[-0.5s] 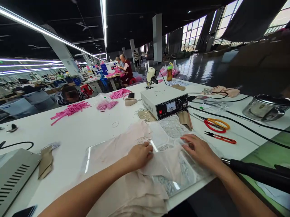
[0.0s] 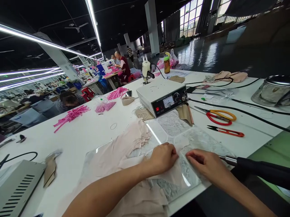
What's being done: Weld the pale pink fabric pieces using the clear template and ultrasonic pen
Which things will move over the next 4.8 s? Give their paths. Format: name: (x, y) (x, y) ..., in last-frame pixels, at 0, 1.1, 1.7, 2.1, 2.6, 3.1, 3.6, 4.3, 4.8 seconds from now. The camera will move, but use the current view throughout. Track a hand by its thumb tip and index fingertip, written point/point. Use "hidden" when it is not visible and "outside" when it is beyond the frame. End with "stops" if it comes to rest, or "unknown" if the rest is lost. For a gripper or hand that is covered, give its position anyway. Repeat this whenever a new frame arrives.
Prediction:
pale pink fabric piece: (174, 169) (169, 171) (170, 173) (171, 172) (174, 171) stops
left hand: (177, 156)/(175, 156) (171, 155)/(171, 158) (177, 157)/(174, 155) (172, 155)/(173, 157) (173, 159)/(177, 157) (174, 171)/(178, 165) (174, 171)/(180, 162) (177, 160)/(178, 162) (177, 157)/(177, 161)
right hand: (186, 156)/(186, 160) (177, 157)/(182, 160) (178, 157)/(181, 161) (183, 157)/(186, 162) (188, 154)/(181, 144) (192, 145)/(183, 140) (190, 149)/(179, 142) (186, 161)/(184, 167) (182, 160)/(186, 168)

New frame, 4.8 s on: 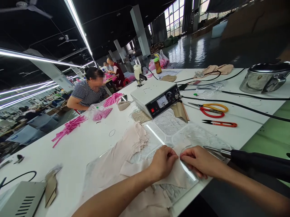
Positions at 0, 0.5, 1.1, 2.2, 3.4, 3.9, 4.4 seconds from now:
black ultrasonic welding pen: (251, 159) (251, 159) (251, 159) (251, 159) (251, 159) (251, 159) (238, 153)
left hand: (176, 157)/(177, 160) (174, 156)/(176, 159) (174, 156)/(175, 160) (181, 178)/(181, 162) (181, 181)/(184, 156) (182, 181)/(186, 158) (181, 182)/(186, 160)
right hand: (181, 159)/(186, 166) (180, 159)/(183, 162) (181, 159)/(182, 158) (189, 149)/(180, 146) (191, 149)/(180, 141) unknown

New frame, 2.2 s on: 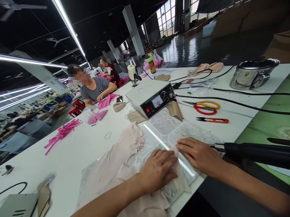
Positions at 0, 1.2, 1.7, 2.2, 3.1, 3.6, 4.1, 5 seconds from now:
pale pink fabric piece: (173, 175) (169, 170) (169, 171) (170, 175) stops
black ultrasonic welding pen: (246, 151) (246, 151) (246, 151) (231, 147) (204, 140) (204, 144) (202, 144) (204, 149)
left hand: (178, 177)/(177, 161) (178, 180)/(180, 155) (178, 181)/(182, 157) (178, 182)/(182, 159) (178, 183)/(181, 156) stops

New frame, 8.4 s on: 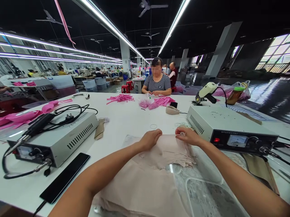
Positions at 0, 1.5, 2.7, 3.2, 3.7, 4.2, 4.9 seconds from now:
pale pink fabric piece: (168, 149) (172, 151) (201, 190) (210, 206) (210, 203) (209, 204) (207, 202)
left hand: (160, 134)/(162, 137) (170, 138)/(172, 138) (198, 172)/(197, 176) (231, 207)/(224, 200) (228, 193)/(226, 197) (228, 192)/(226, 197) (220, 186)/(220, 190)
right hand: (176, 136)/(176, 136) (174, 138)/(171, 136) (246, 195)/(242, 192) outside (240, 209)/outside (232, 200)/(235, 207) (238, 209)/outside

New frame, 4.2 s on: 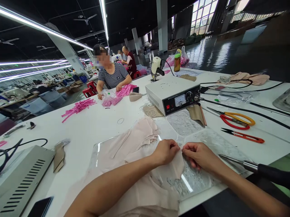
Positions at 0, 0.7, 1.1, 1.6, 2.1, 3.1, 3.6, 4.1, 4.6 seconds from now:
left hand: (178, 148)/(179, 152) (174, 146)/(175, 149) (179, 163)/(182, 160) (181, 171)/(185, 167) (180, 174)/(184, 156) (183, 175)/(185, 150) (184, 171)/(186, 152) (185, 167)/(191, 153) (189, 168)/(196, 153)
right hand: (182, 152)/(185, 155) (186, 155)/(191, 159) (191, 149)/(182, 145) (196, 150)/(185, 146) (195, 149)/(186, 143) (189, 172)/(188, 176) (196, 176)/(186, 173) (201, 157)/(194, 147) (201, 157)/(195, 146)

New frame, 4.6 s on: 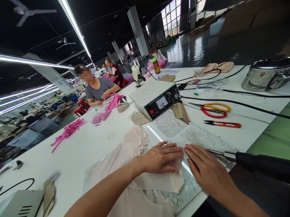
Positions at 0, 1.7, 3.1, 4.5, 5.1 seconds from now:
black ultrasonic welding pen: (254, 162) hidden (223, 151) (220, 156) hidden
left hand: (179, 175)/(184, 156) (181, 185)/(188, 156) (181, 184)/(188, 157) (185, 185)/(188, 155) (176, 172)/(178, 152)

